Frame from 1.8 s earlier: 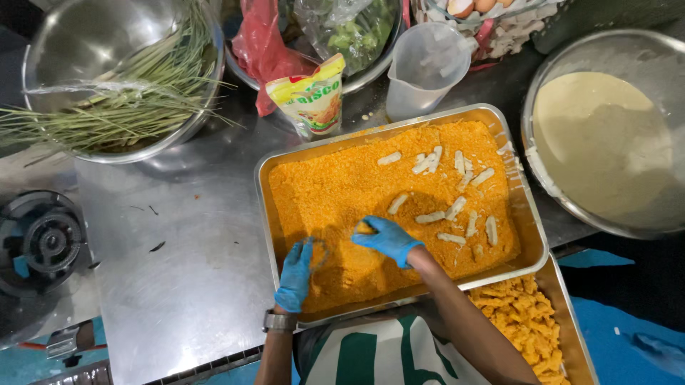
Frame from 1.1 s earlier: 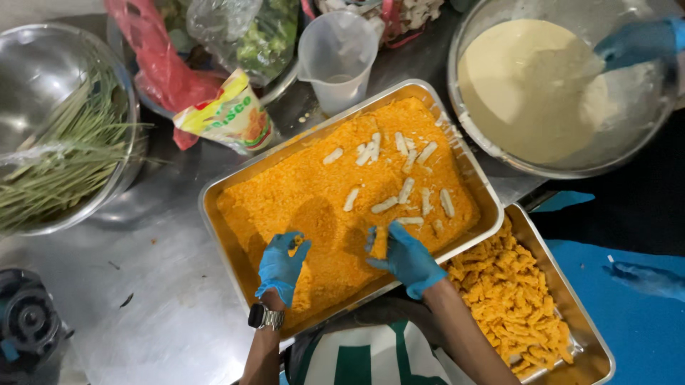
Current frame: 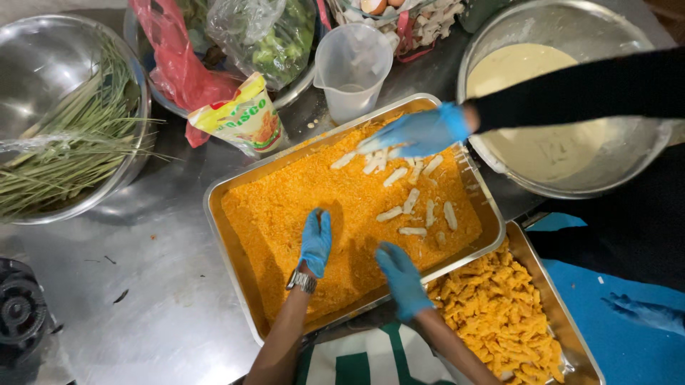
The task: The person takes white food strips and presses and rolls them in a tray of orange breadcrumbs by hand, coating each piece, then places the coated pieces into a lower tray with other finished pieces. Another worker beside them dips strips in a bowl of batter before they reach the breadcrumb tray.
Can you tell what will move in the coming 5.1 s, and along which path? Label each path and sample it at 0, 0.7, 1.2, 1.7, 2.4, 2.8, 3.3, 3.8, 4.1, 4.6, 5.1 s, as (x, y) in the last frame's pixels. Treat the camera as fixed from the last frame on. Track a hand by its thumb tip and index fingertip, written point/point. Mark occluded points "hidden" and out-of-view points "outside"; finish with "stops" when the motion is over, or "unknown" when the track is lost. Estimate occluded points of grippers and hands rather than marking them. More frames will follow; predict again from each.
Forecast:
battered food strip: (356, 206) (356, 206) (314, 233) hidden hidden hidden (297, 251) (350, 247) (363, 265) hidden hidden
left hand: (324, 211)/(324, 206) (304, 220)/(294, 206) (310, 238)/(293, 220) (289, 237)/(274, 220) (295, 256)/(266, 234) (269, 249)/(265, 237) (263, 255)/(283, 236) (309, 257)/(294, 238) (333, 234)/(323, 208) (354, 218)/(340, 185) (310, 241)/(312, 223)
right hand: (386, 261)/(389, 248) (338, 199)/(346, 196) (331, 211)/(329, 208) (354, 211)/(360, 209) (325, 218)/(333, 211) (327, 237)/(331, 233) (325, 231)/(308, 240) (345, 241)/(341, 231) (362, 268)/(362, 250) (454, 286)/(446, 277) (395, 265)/(400, 252)

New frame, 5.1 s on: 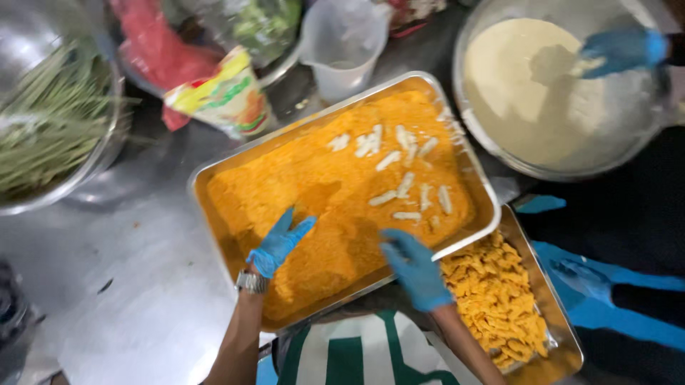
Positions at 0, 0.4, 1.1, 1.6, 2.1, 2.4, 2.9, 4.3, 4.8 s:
battered food strip: hidden hidden (340, 185) hidden hidden hidden (374, 228) hidden hidden
battered food strip: hidden hidden (299, 158) (299, 158) (299, 158) (299, 158) (299, 158) hidden (315, 226)
left hand: (302, 227)/(302, 209) (304, 236)/(303, 215) (300, 205)/(290, 195) (356, 197)/(344, 174) (297, 240)/(284, 214) (305, 230)/(288, 209) (293, 178)/(288, 177) (289, 231)/(290, 217) (282, 232)/(292, 218)
right hand: (389, 251)/(393, 237) (320, 208)/(325, 204) (353, 247)/(356, 231) (490, 280)/(514, 270) (331, 215)/(335, 205) (308, 215)/(311, 204) (366, 234)/(366, 228) (331, 208)/(331, 201) (307, 239)/(314, 221)

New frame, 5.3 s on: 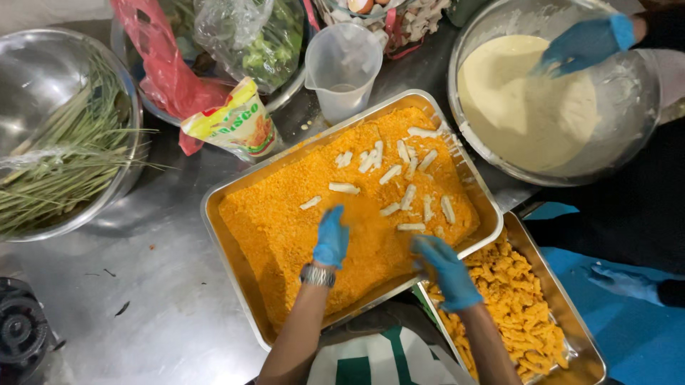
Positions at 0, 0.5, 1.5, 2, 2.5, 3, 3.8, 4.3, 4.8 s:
battered food strip: (344, 188) (344, 188) (326, 243) (343, 244) (358, 244) (377, 263) (520, 318) hidden hidden
left hand: (344, 225)/(343, 205) (325, 173)/(317, 173) (306, 255)/(299, 245) (313, 265)/(314, 244) (324, 204)/(308, 179) (306, 228)/(294, 226) (341, 239)/(345, 237) (311, 243)/(297, 235) (349, 252)/(324, 243)
right hand: (426, 247)/(417, 241) (507, 286)/(516, 276) (331, 218)/(331, 205) (336, 242)/(339, 236) (352, 253)/(355, 238) (363, 255)/(360, 244) (534, 293)/(515, 292) (530, 295)/(511, 295) (537, 296)/(510, 288)

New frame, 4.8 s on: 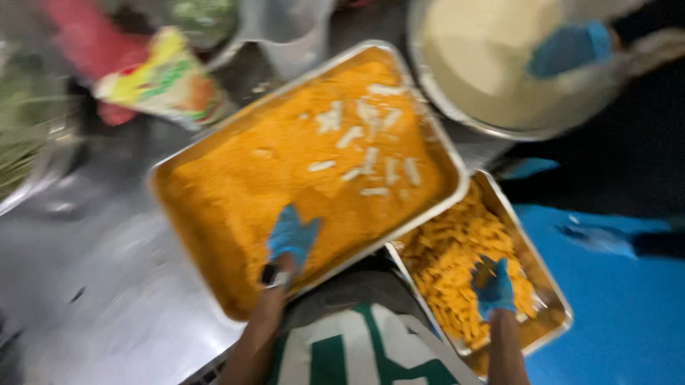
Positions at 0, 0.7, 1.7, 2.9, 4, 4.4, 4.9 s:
breaded food strip: hidden hidden hidden hidden (267, 250) (273, 223) (322, 213)
left hand: (317, 221)/(292, 214) (296, 234)/(293, 223) (272, 146)/(260, 128) (286, 242)/(279, 225) (250, 245)/(259, 233) (259, 234)/(250, 217) (287, 247)/(265, 233)
right hand: (507, 253)/(481, 248) (452, 230)/(409, 227) (518, 242)/(517, 244) (314, 223)/(317, 203) (291, 235)/(279, 216) (288, 193)/(270, 208) (313, 222)/(312, 204)

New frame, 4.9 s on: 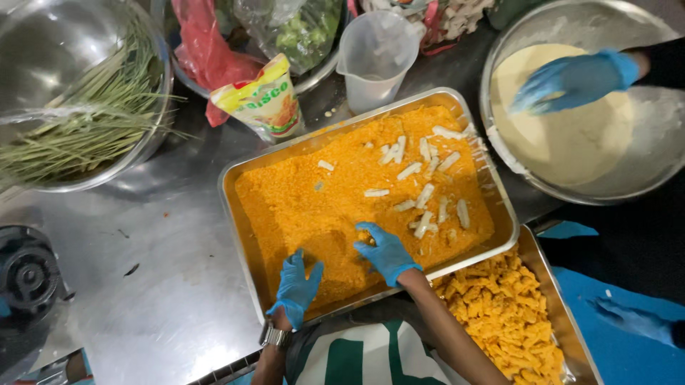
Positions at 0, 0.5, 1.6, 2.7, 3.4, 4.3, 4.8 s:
battered food strip: (376, 192) hidden (350, 227) hidden hidden hidden hidden
battered food strip: (325, 165) (325, 165) (325, 165) hidden hidden (332, 231) hidden
left hand: (321, 264)/(302, 246) (375, 212)/(374, 192) (330, 108)/(321, 109) (312, 197)/(311, 195) (288, 227)/(275, 218) (307, 255)/(291, 237) (348, 228)/(340, 214)
right hand: (356, 245)/(357, 227) (508, 277)/(503, 269) (337, 234)/(339, 223) (525, 297)/(528, 298) (309, 176)/(315, 154) (325, 231)/(326, 231) (425, 257)/(422, 247)

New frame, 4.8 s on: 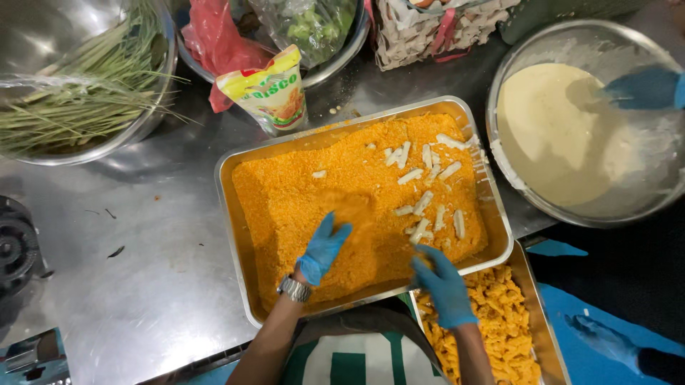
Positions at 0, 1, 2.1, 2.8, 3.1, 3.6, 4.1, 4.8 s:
battered food strip: (319, 174) (319, 174) hidden (316, 205) (335, 226) (343, 238) hidden hidden
left hand: (343, 228)/(335, 213) (317, 222)/(295, 199) (307, 173)/(298, 160) (282, 210)/(283, 201) (330, 252)/(319, 225) (347, 245)/(338, 230) (379, 183)/(371, 170) (366, 195)/(346, 180)
right hand: (417, 263)/(415, 253) (342, 246)/(358, 226) (318, 184)/(336, 166) (324, 190)/(309, 197) (333, 235)/(332, 221) (370, 230)/(357, 230) (493, 289)/(484, 284) (371, 219)/(363, 218)

